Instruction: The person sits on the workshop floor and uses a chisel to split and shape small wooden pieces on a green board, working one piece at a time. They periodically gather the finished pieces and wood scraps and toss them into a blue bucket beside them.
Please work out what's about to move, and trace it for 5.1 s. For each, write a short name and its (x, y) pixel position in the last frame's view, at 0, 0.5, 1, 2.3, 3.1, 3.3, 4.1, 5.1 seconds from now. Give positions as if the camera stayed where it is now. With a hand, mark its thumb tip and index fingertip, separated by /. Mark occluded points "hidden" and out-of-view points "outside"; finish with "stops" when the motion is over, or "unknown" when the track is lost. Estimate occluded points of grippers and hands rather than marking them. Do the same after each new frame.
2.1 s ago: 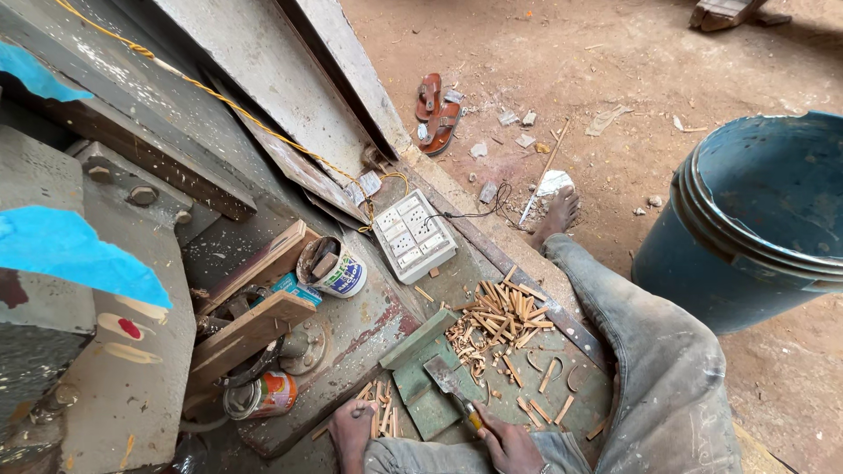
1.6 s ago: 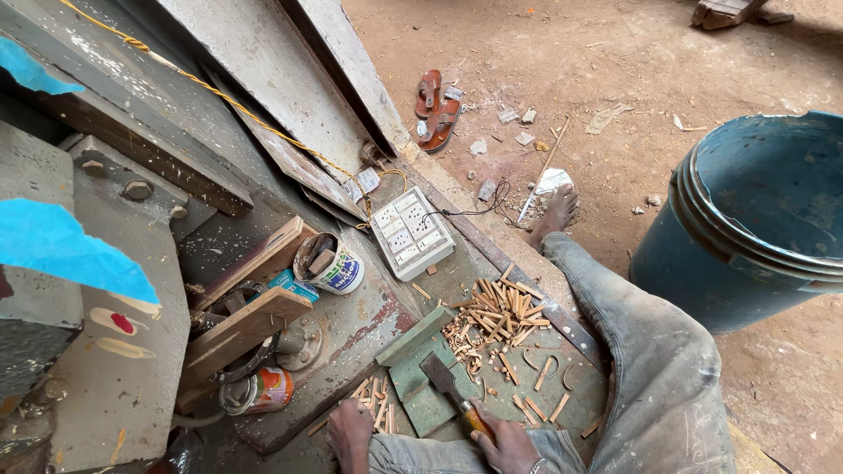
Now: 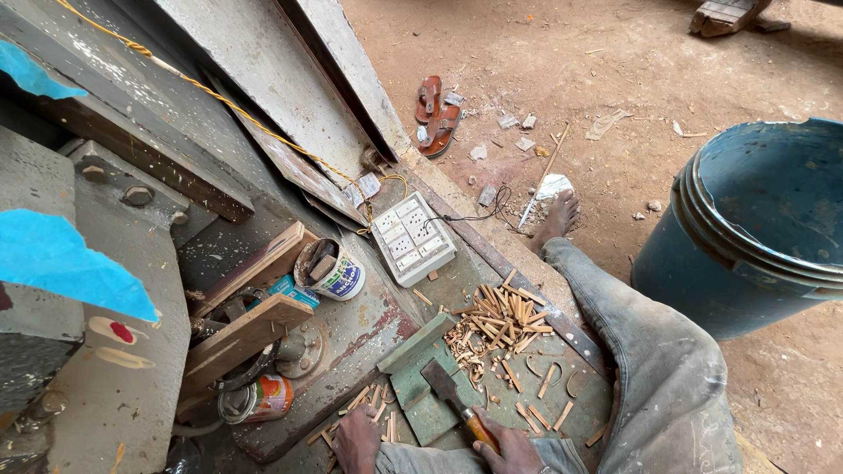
wide chisel with orange handle: (458, 404) (460, 409) (448, 395) (449, 398) (445, 398) (446, 398) (484, 432) (481, 393)
small wooden stick: hidden hidden hidden hidden (492, 355) (491, 345) (456, 351) (417, 369)
left hand: (374, 428)/(372, 414) (385, 405)/(385, 402) (493, 349)/(500, 312) (499, 359)/(499, 341) (499, 354)/(486, 340) (501, 359)/(488, 339) (468, 365)/(447, 334) (426, 377)/(415, 372)
right hand: (475, 444)/(476, 405) (474, 443)/(474, 401) (514, 260)/(537, 234) (565, 166)/(600, 166) (478, 453)/(488, 444) (476, 457)/(484, 446) (483, 446)/(482, 408) (496, 431)/(498, 395)

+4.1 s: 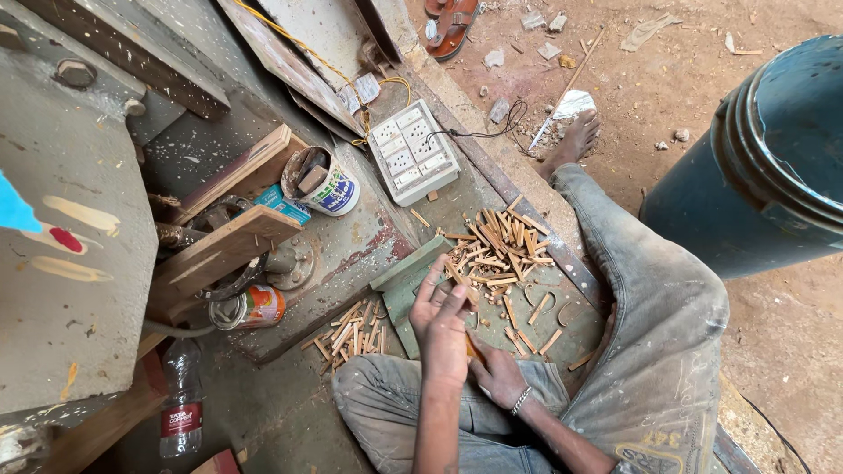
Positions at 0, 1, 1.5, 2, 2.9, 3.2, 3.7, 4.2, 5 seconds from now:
wide chisel with orange handle: (472, 348) (472, 313) (474, 315) (464, 341) (470, 344) (465, 329) (454, 309) (469, 339) (454, 312)
small wooden stick: (454, 274) (410, 287) (416, 286) (409, 289) stops
left hand: (464, 288)/(445, 255) (419, 294)/(409, 289) (430, 287)/(419, 291) (431, 317)/(428, 307) (460, 326)/(444, 307) (456, 312)/(439, 293) (431, 294)/(422, 278) (444, 337)/(438, 307) (433, 308)/(431, 281)
right hand: (470, 360)/(471, 326) (484, 348)/(489, 315) (486, 353)/(491, 317) (485, 384)/(479, 344) (487, 385)/(478, 345) (480, 367)/(473, 330) (468, 333)/(466, 303) (486, 374)/(479, 341) (468, 344)/(463, 317)

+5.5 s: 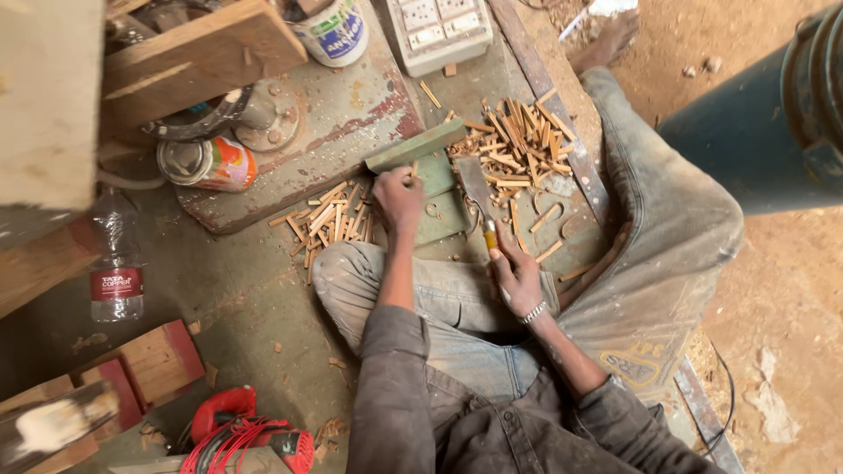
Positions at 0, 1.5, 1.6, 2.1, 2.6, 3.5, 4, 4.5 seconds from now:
wide chisel with orange handle: (485, 219) (440, 238) (435, 224) (452, 208) (463, 214) (469, 233) (474, 232) (475, 236)
small wooden stick: (412, 171) (465, 177) (419, 161) (409, 158) (423, 154) (434, 165) stops
left hand: (418, 176)/(409, 166) (449, 176)/(445, 160) (416, 176)/(410, 165) (413, 165)/(409, 161) (424, 159)/(419, 158) (453, 217)/(448, 203) (458, 215)/(452, 201) (457, 223)/(452, 204)
right hand: (493, 253)/(497, 223) (445, 256)/(446, 229) (447, 256)/(450, 225) (461, 243)/(468, 214) (471, 245)/(478, 215) (482, 273)/(483, 237) stops

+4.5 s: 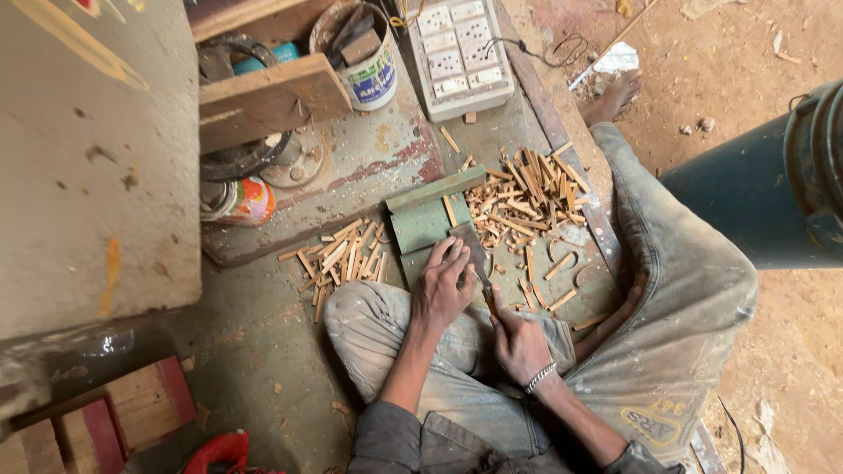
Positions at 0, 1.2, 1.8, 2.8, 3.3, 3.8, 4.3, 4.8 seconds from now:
wide chisel with orange handle: (485, 279) (485, 262) (537, 420) (544, 463) (544, 463) (541, 459) (537, 455) (534, 451)
small wooden stick: (449, 211) (449, 211) (449, 211) (449, 211) (449, 211) (435, 216) (402, 216) (381, 231)
left hand: (469, 266)/(464, 247) (463, 277)/(429, 218) (450, 265)/(422, 220) (421, 244)/(417, 223) (429, 237)/(412, 216) (440, 216)/(428, 199) (409, 228)/(396, 221) (389, 238)/(380, 235)
right hand: (495, 322)/(494, 284) (500, 298)/(502, 267) (544, 451)/(555, 431) (478, 271)/(461, 247) (520, 354)/(523, 349) unknown

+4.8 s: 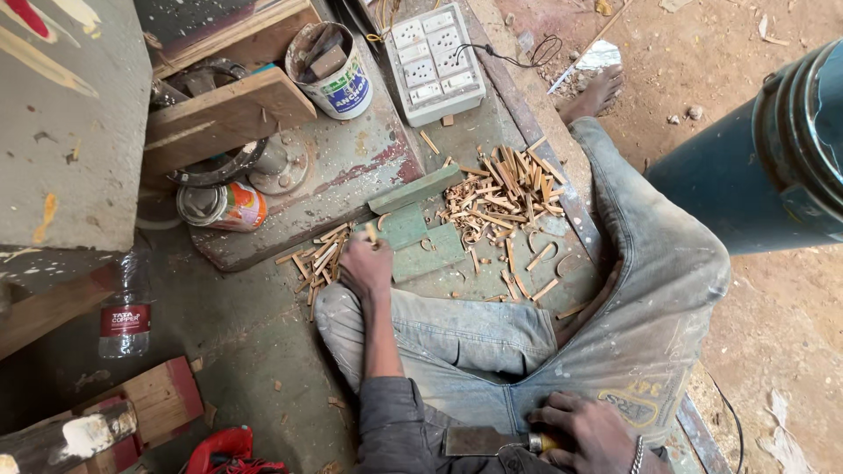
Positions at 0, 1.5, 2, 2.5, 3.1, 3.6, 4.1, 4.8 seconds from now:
wide chisel with orange handle: (529, 442) (533, 441) (533, 441) (535, 448) (477, 267) (463, 271) (461, 271) (481, 264)
small wooden stick: (371, 233) (395, 224) (417, 208) stops
left hand: (384, 241)/(375, 239) (394, 239)/(389, 230) (431, 216)/(420, 217) (409, 239)/(407, 233) (420, 244)/(419, 236) (431, 248)/(430, 233) (433, 263)/(436, 237) (434, 266)/(436, 232)
right hand: (550, 458)/(529, 413) (456, 267)/(452, 240) (495, 331)/(480, 305) (556, 451)/(540, 421) (489, 310)/(487, 283) (475, 301)/(472, 272) (474, 305)/(470, 270) (499, 301)/(493, 277)

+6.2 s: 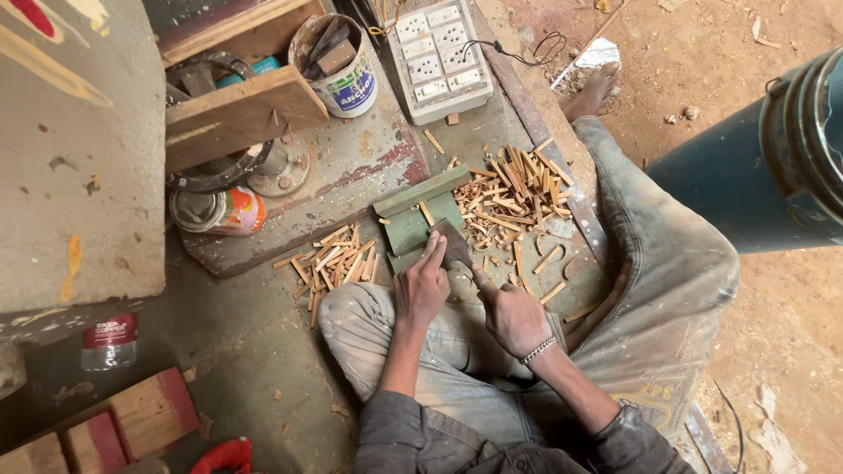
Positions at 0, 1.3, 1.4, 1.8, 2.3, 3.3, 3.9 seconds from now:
wide chisel with orange handle: (469, 266) (462, 262) (463, 264) (449, 240) (493, 250) (501, 230) (508, 236)
small wooden stick: (427, 213) (427, 213) (427, 213) (427, 213) (435, 202) (444, 225) (458, 256)
left hand: (434, 269)/(441, 237) (432, 259)/(437, 225) (434, 260)/(438, 225) (427, 239)/(428, 209) (439, 201)/(432, 187) (434, 228)/(439, 217) (451, 254)/(447, 233)
right hand: (484, 298)/(476, 266) (476, 295)/(467, 264) (476, 296)/(467, 263) (463, 271)/(455, 241) (505, 275)/(502, 246) (502, 259)/(507, 235) (507, 264)/(515, 239)

